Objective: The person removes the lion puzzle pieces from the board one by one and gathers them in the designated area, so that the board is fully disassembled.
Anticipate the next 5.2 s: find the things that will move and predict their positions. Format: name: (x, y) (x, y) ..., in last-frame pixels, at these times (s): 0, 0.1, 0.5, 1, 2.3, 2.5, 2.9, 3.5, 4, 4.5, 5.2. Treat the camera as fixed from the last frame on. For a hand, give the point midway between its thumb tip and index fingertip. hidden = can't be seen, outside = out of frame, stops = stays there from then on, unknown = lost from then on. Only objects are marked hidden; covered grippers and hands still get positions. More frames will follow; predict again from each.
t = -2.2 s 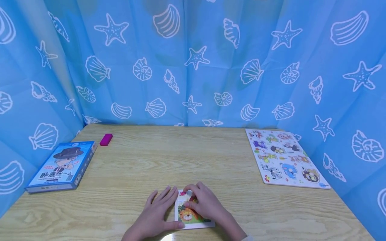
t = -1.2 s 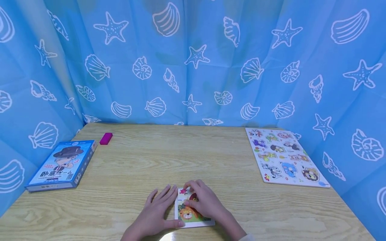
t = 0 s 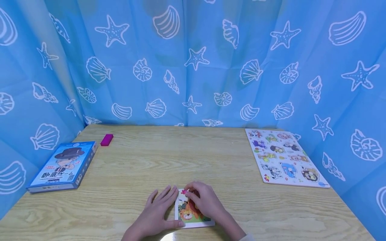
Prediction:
white puzzle piece with pink bird: (185, 193) (185, 193) (195, 188) (220, 185) (223, 188) stops
right hand: (188, 189) (188, 189) (199, 182) (223, 178) (224, 178) (215, 181) (195, 193) (189, 194) stops

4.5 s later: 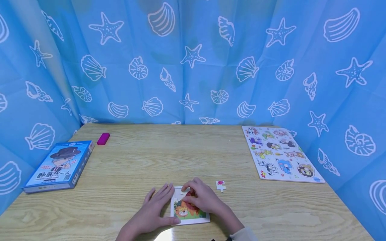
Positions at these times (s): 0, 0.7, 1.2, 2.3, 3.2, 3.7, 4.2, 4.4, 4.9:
white puzzle piece with red mane: (188, 191) (188, 192) (189, 190) (189, 190) (190, 189) (206, 180) (234, 180) (238, 184) (235, 185)
right hand: (186, 192) (185, 192) (189, 184) (190, 184) (192, 180) (210, 172) (237, 172) (241, 175) (237, 177)

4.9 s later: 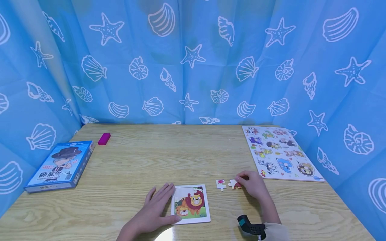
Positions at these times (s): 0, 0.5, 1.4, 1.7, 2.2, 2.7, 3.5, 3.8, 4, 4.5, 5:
right hand: (238, 176) (237, 175) (237, 177) (236, 178) (233, 178) (233, 171) (203, 186) (198, 190) stops

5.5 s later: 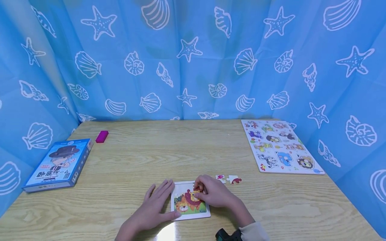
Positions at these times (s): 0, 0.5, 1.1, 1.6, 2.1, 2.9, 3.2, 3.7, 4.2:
puzzle piece with dark green corner and mane: (198, 187) (198, 187) (199, 187) (199, 186) (201, 184) (233, 177) (242, 177) (248, 180) (249, 181)
right hand: (197, 188) (197, 189) (196, 189) (197, 183) (201, 178) (231, 166) (241, 166) (249, 171) (248, 172)

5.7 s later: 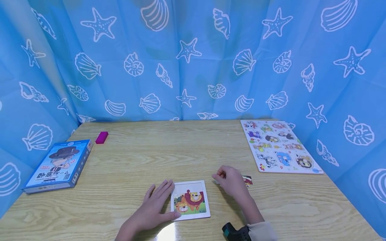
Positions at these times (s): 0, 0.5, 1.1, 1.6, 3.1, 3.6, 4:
right hand: (217, 174) (193, 184) (187, 190) stops

